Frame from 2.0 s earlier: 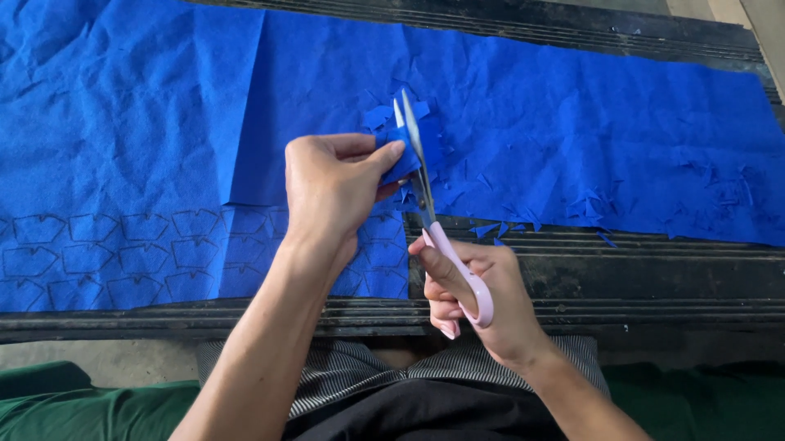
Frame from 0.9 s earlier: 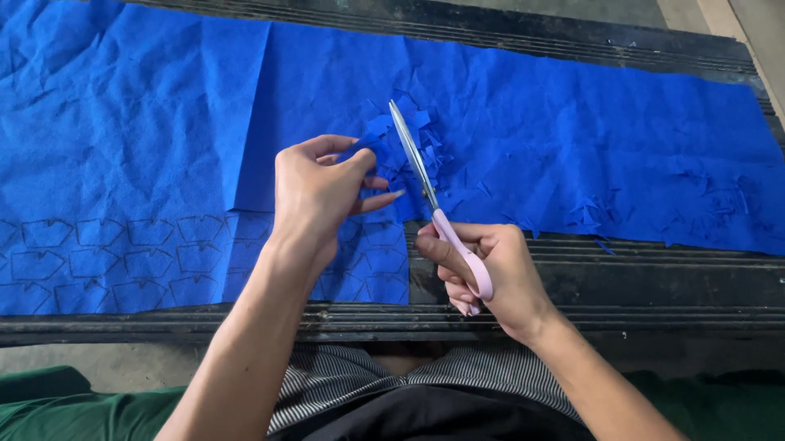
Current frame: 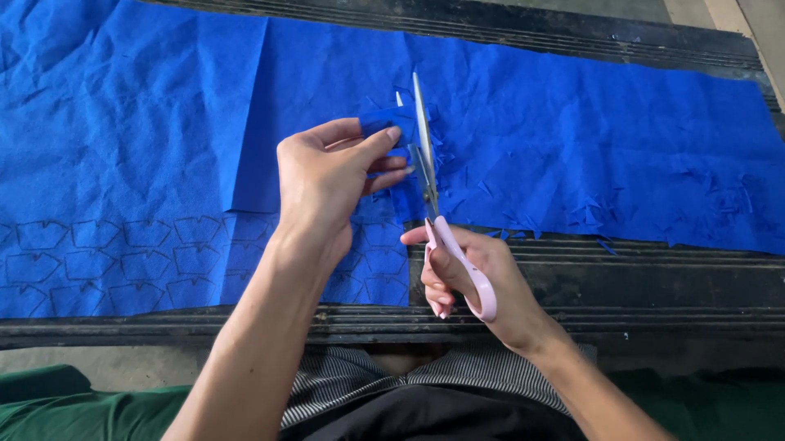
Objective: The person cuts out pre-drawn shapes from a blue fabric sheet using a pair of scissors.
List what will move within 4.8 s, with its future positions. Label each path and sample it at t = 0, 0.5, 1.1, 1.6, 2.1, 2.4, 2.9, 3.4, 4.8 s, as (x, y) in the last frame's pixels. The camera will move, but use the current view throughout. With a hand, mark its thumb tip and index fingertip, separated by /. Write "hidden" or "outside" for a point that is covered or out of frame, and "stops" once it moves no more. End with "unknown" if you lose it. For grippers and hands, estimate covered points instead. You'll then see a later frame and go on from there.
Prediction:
small blue fabric piece: (389, 126) (401, 131) (402, 131) (403, 133) (404, 136) (402, 138) (388, 126) (401, 126) (409, 129)
left hand: (393, 130)/(374, 127) (409, 142)/(387, 143) (413, 138)/(382, 144) (418, 137)/(379, 145) (410, 150)/(395, 148) (407, 151)/(390, 150) (390, 145)/(384, 133) (400, 140)/(390, 140) (410, 145)/(400, 146)
right hand: (429, 245)/(407, 239) (441, 228)/(407, 254) (446, 225)/(406, 248) (443, 222)/(432, 285) (438, 238)/(408, 245) (435, 240)/(407, 248) (453, 237)/(408, 236) (444, 246)/(398, 234) (447, 245)/(399, 238)

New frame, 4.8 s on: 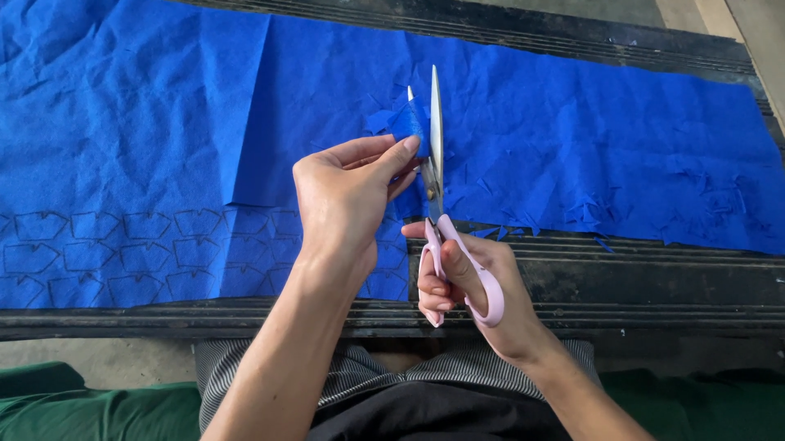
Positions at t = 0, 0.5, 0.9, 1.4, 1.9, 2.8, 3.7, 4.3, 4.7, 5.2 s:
pink-handled scissors: (433, 198) (432, 197) (428, 198) (432, 208) (425, 208) (431, 206) (428, 209) (430, 215) (427, 216) (440, 203)
small blue fabric piece: (410, 127) (406, 126) (404, 130) (387, 154) (398, 146) (406, 152) (403, 155) (404, 164) (402, 166) (391, 155)
left hand: (410, 143)/(400, 144) (407, 141)/(397, 141) (404, 145)/(395, 146) (384, 165)/(374, 160) (397, 154)/(390, 155) (412, 155)/(393, 158) (404, 157)/(393, 147) (404, 163)/(408, 168) (404, 166)/(404, 169) (387, 160)/(385, 147)
right hand: (447, 245)/(398, 237) (436, 242)/(403, 246) (427, 245)/(405, 252) (434, 241)/(407, 254) (431, 251)/(398, 246) (439, 235)/(424, 279) (430, 256)/(407, 256) (432, 264)/(406, 258) (427, 265)/(408, 265) (438, 251)/(414, 246)

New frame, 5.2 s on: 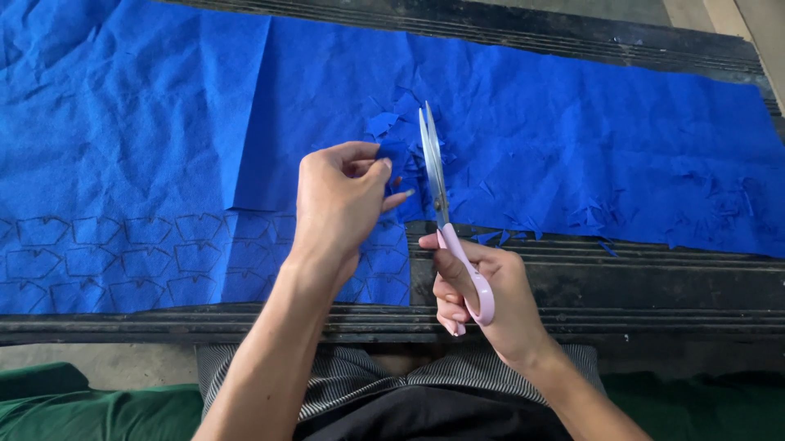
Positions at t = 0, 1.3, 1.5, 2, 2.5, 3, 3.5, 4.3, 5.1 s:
small blue fabric piece: (392, 159) (415, 147) (415, 146) (415, 143) (418, 144) (418, 144) (409, 136) (415, 149) (418, 149)
left hand: (388, 165)/(386, 151) (410, 154)/(406, 149) (411, 155)/(406, 148) (409, 154)/(403, 148) (415, 154)/(406, 150) (414, 154)/(409, 148) (402, 138)/(401, 129) (413, 151)/(409, 140) (413, 151)/(410, 142)
right hand: (439, 255)/(415, 250) (439, 259)/(404, 241) (440, 256)/(401, 243) (439, 256)/(401, 240) (442, 251)/(407, 250) (437, 255)/(409, 247) (447, 258)/(404, 246) (451, 261)/(407, 246) (446, 258)/(414, 256)

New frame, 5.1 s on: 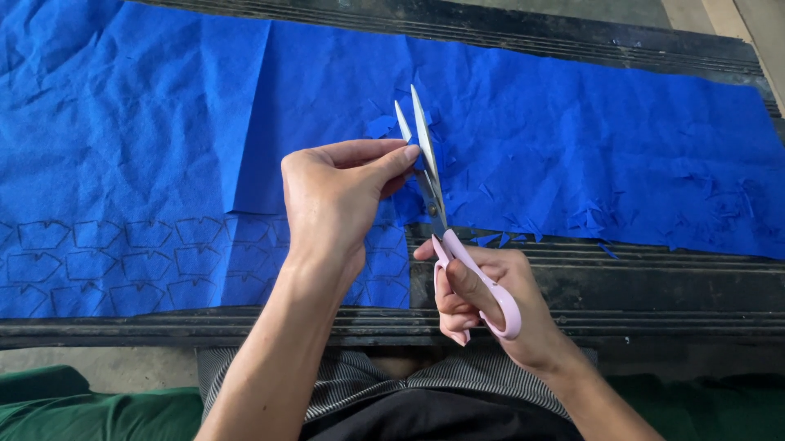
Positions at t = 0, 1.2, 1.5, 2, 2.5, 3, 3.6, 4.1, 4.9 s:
pink-handled scissors: (435, 213) (441, 205) (440, 204) (466, 171) (501, 102) (495, 96) (517, 94) (498, 100) (445, 174)
small blue fabric piece: (416, 152) (422, 148) (423, 147) (416, 122) (436, 146) (424, 155) (393, 133) (423, 159) (409, 105)
left hand: (411, 154)/(408, 145) (418, 159)/(414, 155) (417, 158)/(414, 155) (400, 136)/(396, 135) (424, 167)/(417, 157) (420, 150)/(427, 152) (401, 134)/(413, 138) (437, 165)/(433, 159) (414, 119)/(406, 116)
right hand: (445, 262)/(413, 259) (454, 253)/(406, 243) (449, 251)/(405, 241) (442, 229)/(428, 207) (447, 166)/(461, 132) (444, 170)/(461, 130) (463, 166)/(481, 127) (450, 174)/(474, 131) (461, 228)/(409, 209)

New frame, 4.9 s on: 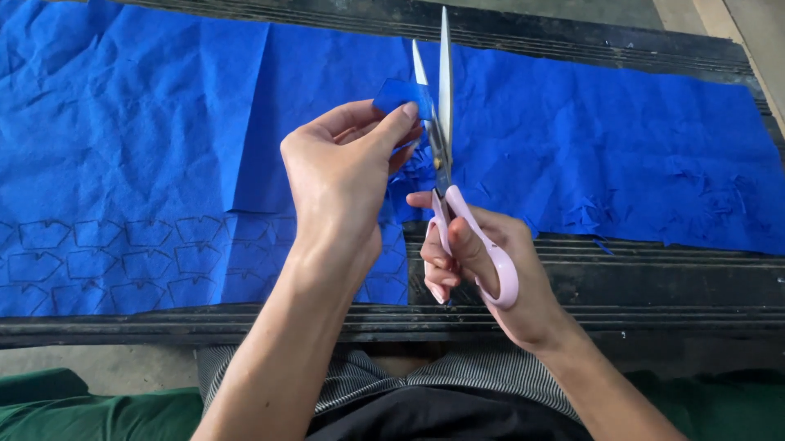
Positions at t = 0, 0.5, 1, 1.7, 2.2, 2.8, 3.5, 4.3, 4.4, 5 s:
pink-handled scissors: (440, 168) (438, 171) (439, 172) (440, 179) (439, 184) (452, 179) (462, 180) (458, 174) (456, 175) (437, 183)
small blue fabric piece: (404, 99) (403, 104) (404, 105) (402, 110) (401, 115) (373, 139) (380, 124) hidden hidden hidden
small blue fabric piece: hidden hidden hidden hidden hidden hidden hidden (402, 137) (399, 132) (389, 127)
left hand: (409, 113)/(401, 111) (406, 116)/(394, 116) (408, 117)/(398, 121) (406, 122)/(403, 126) (404, 124)/(398, 127) (371, 149)/(366, 145) (395, 193)/(370, 186) (403, 157)/(394, 149) (397, 142)/(397, 133) (383, 126)/(388, 118)
right hand: (457, 221)/(404, 205) (456, 226)/(404, 208) (457, 227)/(407, 212) (445, 233)/(417, 226) (442, 238)/(416, 232) (447, 227)/(426, 226) (452, 226)/(434, 222) (442, 226)/(431, 216) (441, 228)/(428, 216) (432, 244)/(415, 222)

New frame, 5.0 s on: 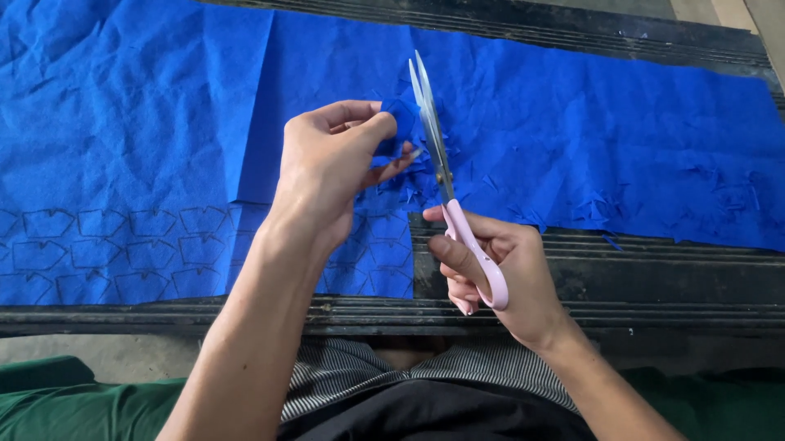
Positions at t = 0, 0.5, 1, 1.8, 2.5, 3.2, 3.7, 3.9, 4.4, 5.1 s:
pink-handled scissors: (444, 181) (448, 181) (443, 186) (447, 188) (445, 187) (447, 188) (448, 192) (449, 193) (465, 183) (442, 192)
small blue fabric piece: (396, 125) (398, 126) (407, 125) (411, 136) (412, 136) (413, 135) (411, 139) (414, 144) (409, 140) (402, 112)
left hand: (390, 124)/(395, 116) (393, 126)/(400, 117) (409, 130)/(408, 117) (419, 135)/(409, 123) (420, 138)/(408, 122) (423, 136)/(409, 121) (421, 139)/(412, 124) (425, 145)/(414, 127) (419, 141)/(411, 125) (408, 126)/(397, 118)
right hand: (437, 243)/(421, 221) (448, 232)/(420, 221) (457, 231)/(408, 221) (460, 235)/(412, 221) (457, 237)/(414, 219) (454, 236)/(423, 231) (457, 244)/(424, 234) (459, 247)/(426, 233) (474, 232)/(435, 228) (453, 245)/(412, 229)

